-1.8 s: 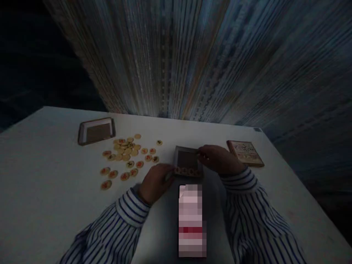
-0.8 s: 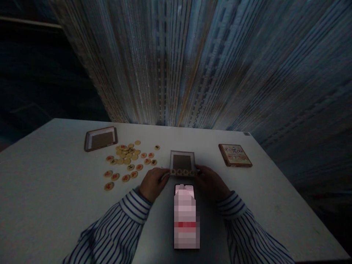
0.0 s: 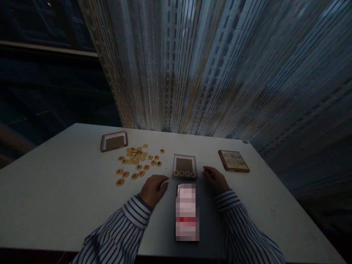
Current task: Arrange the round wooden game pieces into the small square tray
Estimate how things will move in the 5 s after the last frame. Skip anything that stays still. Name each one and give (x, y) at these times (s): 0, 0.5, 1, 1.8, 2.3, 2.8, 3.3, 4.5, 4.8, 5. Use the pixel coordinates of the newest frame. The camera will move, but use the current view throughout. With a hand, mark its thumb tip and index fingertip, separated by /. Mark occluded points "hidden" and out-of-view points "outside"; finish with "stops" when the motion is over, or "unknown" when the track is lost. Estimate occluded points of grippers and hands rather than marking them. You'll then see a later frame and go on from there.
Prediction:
round wooden piece with black character: hidden hidden hidden hidden (122, 161) (123, 161) (126, 160) (133, 157) (145, 161) (154, 163)
left hand: (166, 183)/(168, 179) (162, 188)/(164, 187) (150, 192)/(152, 192) (117, 181)/(121, 182) (115, 168)/(117, 163) (123, 166)/(124, 159) (124, 165)/(126, 159) (132, 162)/(135, 154) (145, 165)/(147, 156) (154, 168)/(156, 159)
right hand: (204, 172)/(202, 168) (204, 172)/(202, 169) (190, 172)/(188, 173) (165, 169)/(165, 172) (147, 167)/(146, 167) (141, 168)/(140, 166) (143, 168)/(141, 166) (152, 164)/(149, 165) (157, 163)/(154, 162) (162, 166)/(158, 162)

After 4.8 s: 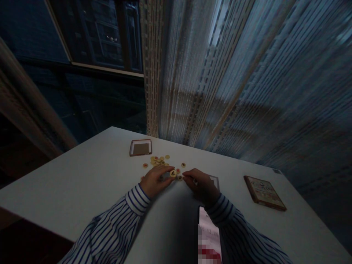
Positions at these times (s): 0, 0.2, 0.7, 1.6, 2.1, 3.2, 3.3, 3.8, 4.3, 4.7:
round wooden piece with black character: (173, 174) (182, 179) (198, 186) (200, 186) (201, 185) (208, 178) (208, 177) (206, 171) (206, 173) hidden
left hand: (172, 178)/(175, 169) (182, 184)/(184, 175) (198, 191)/(200, 183) (201, 187)/(198, 183) (202, 187)/(200, 184) (194, 198)/(196, 187) (194, 198)/(196, 187) (193, 198)/(197, 188) stops
right hand: (185, 178)/(181, 177) (190, 183)/(185, 178) (202, 191)/(198, 184) (203, 192)/(201, 185) (203, 192)/(201, 185) (210, 182)/(208, 176) (210, 182)/(208, 176) (208, 175)/(205, 171) (207, 177)/(205, 176) (206, 180)/(204, 179)

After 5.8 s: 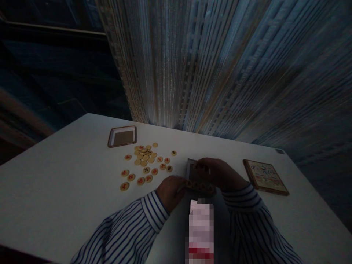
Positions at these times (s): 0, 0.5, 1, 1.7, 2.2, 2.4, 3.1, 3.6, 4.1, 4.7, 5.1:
right hand: (199, 172)/(196, 169) (199, 173)/(195, 170) (197, 173)/(194, 170) (194, 175)/(193, 173) (192, 176)/(192, 175) (192, 175)/(192, 176) (191, 176)/(192, 178) stops

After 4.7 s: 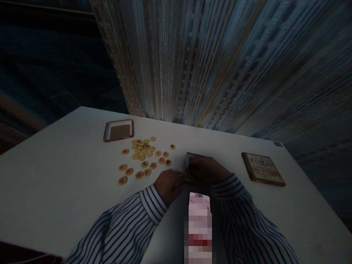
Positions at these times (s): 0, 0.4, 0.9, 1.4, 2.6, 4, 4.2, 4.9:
left hand: (181, 184)/(185, 177) (181, 184)/(185, 177) (181, 184)/(185, 178) (179, 180)/(181, 180) (174, 176)/(178, 175) (131, 151)/(135, 149) stops
right hand: (191, 171)/(191, 172) (191, 171)/(190, 173) (191, 171)/(190, 173) (192, 157)/(194, 159) (191, 154)/(185, 150) (182, 164)/(179, 161) (181, 164)/(178, 160) (159, 151)/(156, 149)

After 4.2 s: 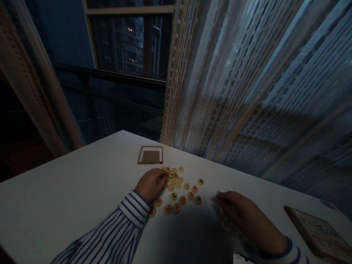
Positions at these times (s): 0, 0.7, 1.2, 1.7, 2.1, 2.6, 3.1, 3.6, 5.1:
right hand: (221, 203)/(215, 199) (193, 183)/(187, 180) (185, 180)/(180, 180) (183, 181)/(181, 184) (182, 180)/(183, 182) (183, 179)/(184, 181) (183, 177)/(179, 174) (182, 178)/(177, 172) (186, 179)/(179, 172)

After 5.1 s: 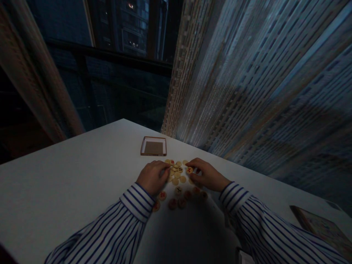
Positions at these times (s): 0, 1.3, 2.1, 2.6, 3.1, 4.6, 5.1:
round wooden piece with dark character: (185, 162) (185, 162) (185, 162) (185, 162) (185, 162) (185, 156) (185, 155)
left hand: (168, 169)/(170, 168) (167, 169)/(169, 168) (156, 162)/(157, 159) (160, 165)/(161, 162) (161, 166)/(162, 164) stops
right hand: (192, 174)/(184, 166) (193, 172)/(188, 166) (187, 174)/(188, 171) (189, 166)/(188, 162) (185, 164)/(183, 161) (185, 159)/(183, 157) (187, 155)/(181, 152)

